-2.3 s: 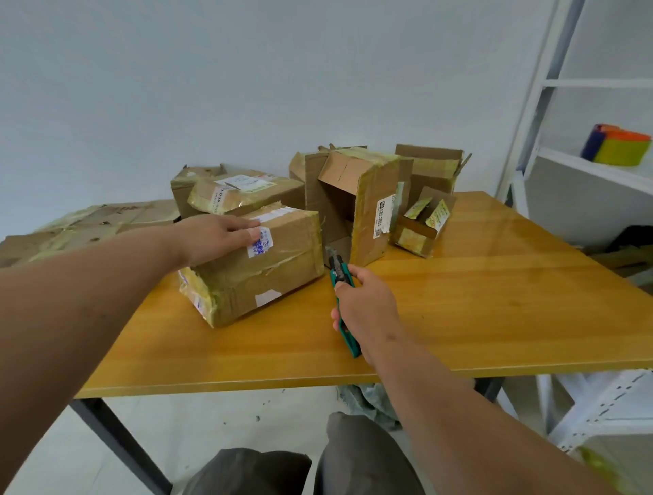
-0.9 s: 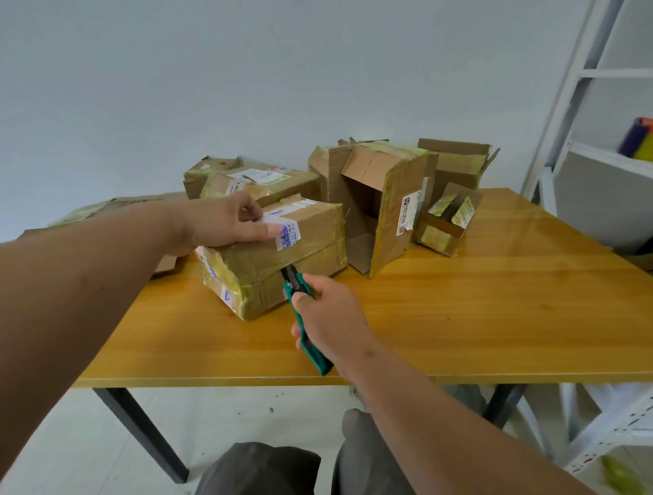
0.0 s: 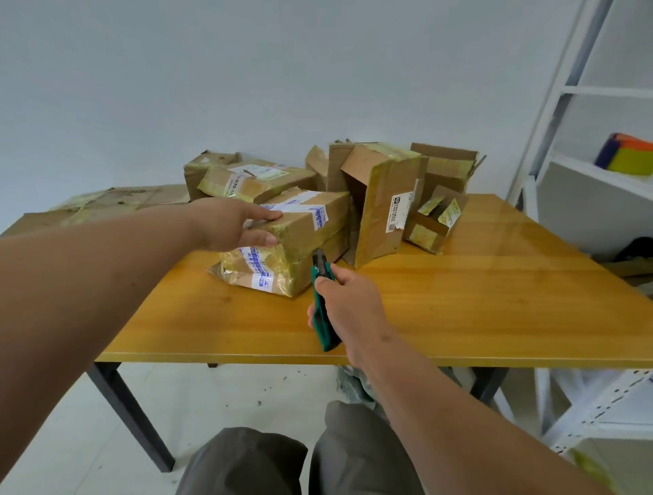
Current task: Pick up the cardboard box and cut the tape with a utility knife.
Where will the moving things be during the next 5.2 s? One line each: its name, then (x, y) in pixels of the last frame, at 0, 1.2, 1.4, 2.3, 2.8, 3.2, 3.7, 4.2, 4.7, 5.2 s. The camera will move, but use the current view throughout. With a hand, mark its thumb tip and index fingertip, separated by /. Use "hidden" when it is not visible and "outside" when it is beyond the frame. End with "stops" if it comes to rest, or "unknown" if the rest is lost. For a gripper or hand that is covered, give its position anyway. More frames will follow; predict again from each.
cardboard box with crossed blue-and-white tape: (286, 243) (304, 241) (307, 245) (295, 229) (293, 238) (295, 242) (299, 246) (297, 255) (274, 252) (230, 262)
green and black utility knife: (323, 301) (386, 273) (387, 283) (388, 247) (370, 233) (366, 231) (375, 254) (378, 279) (385, 294) (379, 295)
left hand: (280, 239)/(284, 212) (334, 201)/(285, 203) (319, 226)/(307, 203) (330, 185)/(275, 201) (330, 189)/(290, 203) (336, 193)/(292, 209) (340, 194)/(290, 211) (339, 207)/(287, 219) (305, 213)/(299, 194) (228, 251)/(278, 225)
right hand: (320, 279)/(317, 266) (376, 254)/(371, 232) (377, 264)/(372, 242) (381, 260)/(383, 219) (363, 241)/(368, 199) (363, 246)/(371, 201) (374, 270)/(384, 226) (379, 294)/(382, 247) (382, 300)/(374, 261) (383, 298)/(377, 308)

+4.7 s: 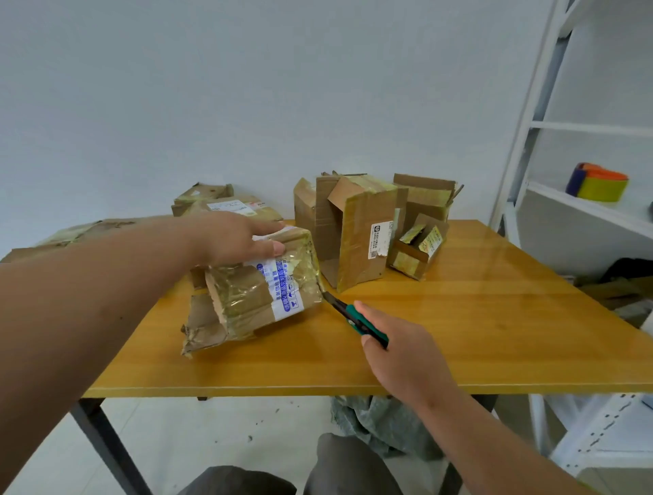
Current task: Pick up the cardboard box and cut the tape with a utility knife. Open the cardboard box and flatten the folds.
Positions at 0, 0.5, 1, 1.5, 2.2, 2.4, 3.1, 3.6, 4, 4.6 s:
cardboard box with crossed blue-and-white tape: (257, 284) (212, 295) (215, 306) (212, 304) (213, 304) (212, 301) (208, 293) (186, 297) (195, 303) (205, 306)
green and black utility knife: (363, 324) (343, 325) (309, 347) (284, 375) (277, 395) (342, 351) (356, 337) (341, 339) stops
left hand: (286, 246)/(282, 227) (211, 284)/(259, 258) (260, 297)/(261, 253) (244, 303)/(265, 273) (240, 300)/(262, 270) (208, 305)/(248, 268) (220, 312)/(221, 265) (192, 292)/(189, 283) (192, 269)/(177, 283) (195, 260)/(192, 270)
right hand: (361, 329)/(353, 290) (363, 327)/(357, 337) (326, 333)/(313, 310) (304, 348)/(285, 325) (301, 356)/(273, 341) (346, 327)/(336, 310) (324, 321)/(315, 292) (296, 320)/(294, 289) (249, 289)/(286, 252) (283, 287)/(276, 280)

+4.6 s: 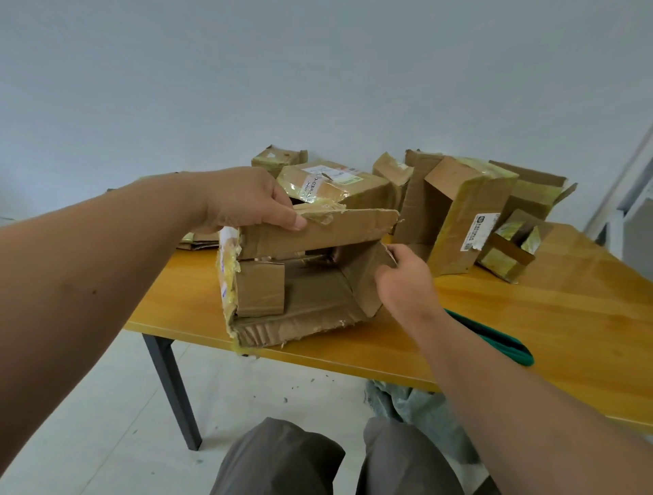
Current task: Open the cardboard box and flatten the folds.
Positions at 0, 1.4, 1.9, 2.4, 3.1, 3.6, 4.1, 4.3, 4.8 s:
cardboard box with crossed blue-and-white tape: (304, 274) (296, 250) (302, 262) (309, 270) (330, 248) (304, 263) (295, 249) (287, 248) (287, 248)
left hand: (310, 226)/(302, 235) (220, 222)/(214, 185) (215, 243)/(245, 223) (281, 252)/(264, 226) (315, 229)/(302, 178) (361, 280)/(328, 226) (257, 266)/(317, 227) (245, 269)/(298, 220) (293, 260)/(296, 222)
right hand: (379, 266)/(371, 258) (376, 260)/(373, 230) (393, 249)/(372, 244) (372, 285)/(379, 271) (354, 280)/(351, 273) (351, 305)/(342, 268) (368, 293)/(367, 263) (351, 291)/(366, 251) (337, 271)/(357, 239)

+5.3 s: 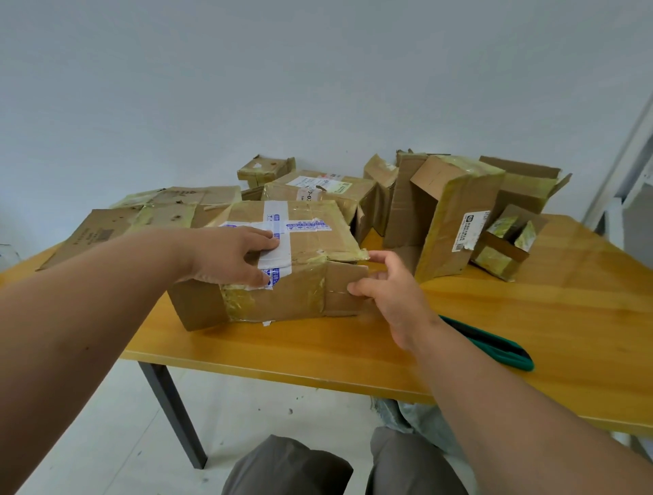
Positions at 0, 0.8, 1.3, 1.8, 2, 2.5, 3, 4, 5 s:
cardboard box with crossed blue-and-white tape: (281, 263) (268, 313) (267, 307) (264, 315) (261, 312) (267, 316) (266, 317) (261, 321) (157, 272)
left hand: (272, 277)/(283, 237) (273, 315)/(279, 275) (284, 308)/(272, 271) (289, 311)/(281, 251) (288, 312)/(282, 249) (290, 322)/(290, 275) (257, 311)/(256, 280) (218, 302)/(214, 296) (75, 256)/(83, 239)
right hand: (348, 286)/(359, 257) (314, 316)/(319, 284) (308, 311)/(328, 277) (353, 268)/(348, 263) (330, 255)/(337, 254) (329, 257)/(328, 235) (281, 305)/(297, 275) (279, 332)/(296, 312) (238, 314)/(265, 259)

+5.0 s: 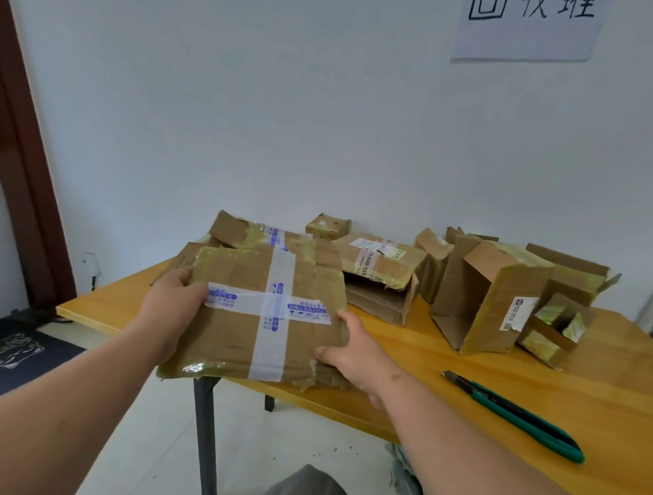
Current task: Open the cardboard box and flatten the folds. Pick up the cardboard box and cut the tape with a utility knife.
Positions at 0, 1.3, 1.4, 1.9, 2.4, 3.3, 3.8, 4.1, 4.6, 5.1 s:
cardboard box with crossed blue-and-white tape: (267, 306) (246, 277) (246, 277) (259, 279) (257, 259) (241, 241) stops
cardboard box with shipping label and phone-number tape: (375, 272) (375, 272) (375, 272) (375, 272) (375, 272) (376, 268) (379, 262) (372, 259) (372, 280) (379, 290)
left hand: (206, 283)/(210, 270) (242, 260)/(216, 249) (242, 259)/(217, 247) (250, 261)/(232, 247) (246, 245)/(251, 249) (327, 266)/(332, 241) (329, 234)/(327, 234) (331, 204)/(324, 208) (301, 223)/(300, 224) (308, 211)/(312, 225)
right hand: (314, 351)/(336, 308) (259, 275)/(263, 265) (250, 279)/(263, 265) (245, 290)/(268, 271) (277, 270)/(285, 263) (394, 292)/(399, 256) (397, 286)/(416, 254) (402, 275)/(424, 244) (443, 320)/(456, 281) (432, 288)/(429, 295)

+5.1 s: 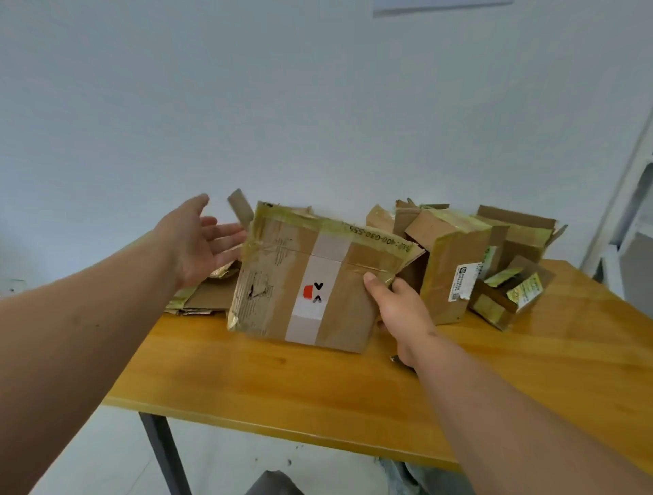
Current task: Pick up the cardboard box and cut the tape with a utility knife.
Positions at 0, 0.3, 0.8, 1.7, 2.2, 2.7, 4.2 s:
green and black utility knife: (402, 364) (402, 364) (402, 364) (424, 363) (405, 313) (399, 298) (395, 326)
cardboard box with shipping label and phone-number tape: (314, 281) (312, 271) (317, 302) (313, 301) (311, 298) stops
left hand: (215, 204)/(226, 219) (254, 257)/(263, 235) (305, 266)/(289, 254) (343, 302)/(343, 269) (343, 272)/(337, 261) (347, 265)/(336, 261) (346, 264)/(333, 268)
right hand: (368, 271)/(369, 278) (373, 273)/(374, 266) (376, 284)/(384, 271) (431, 377)/(433, 358) (409, 311)/(404, 299) (403, 298)/(402, 288) (401, 327)/(398, 318)

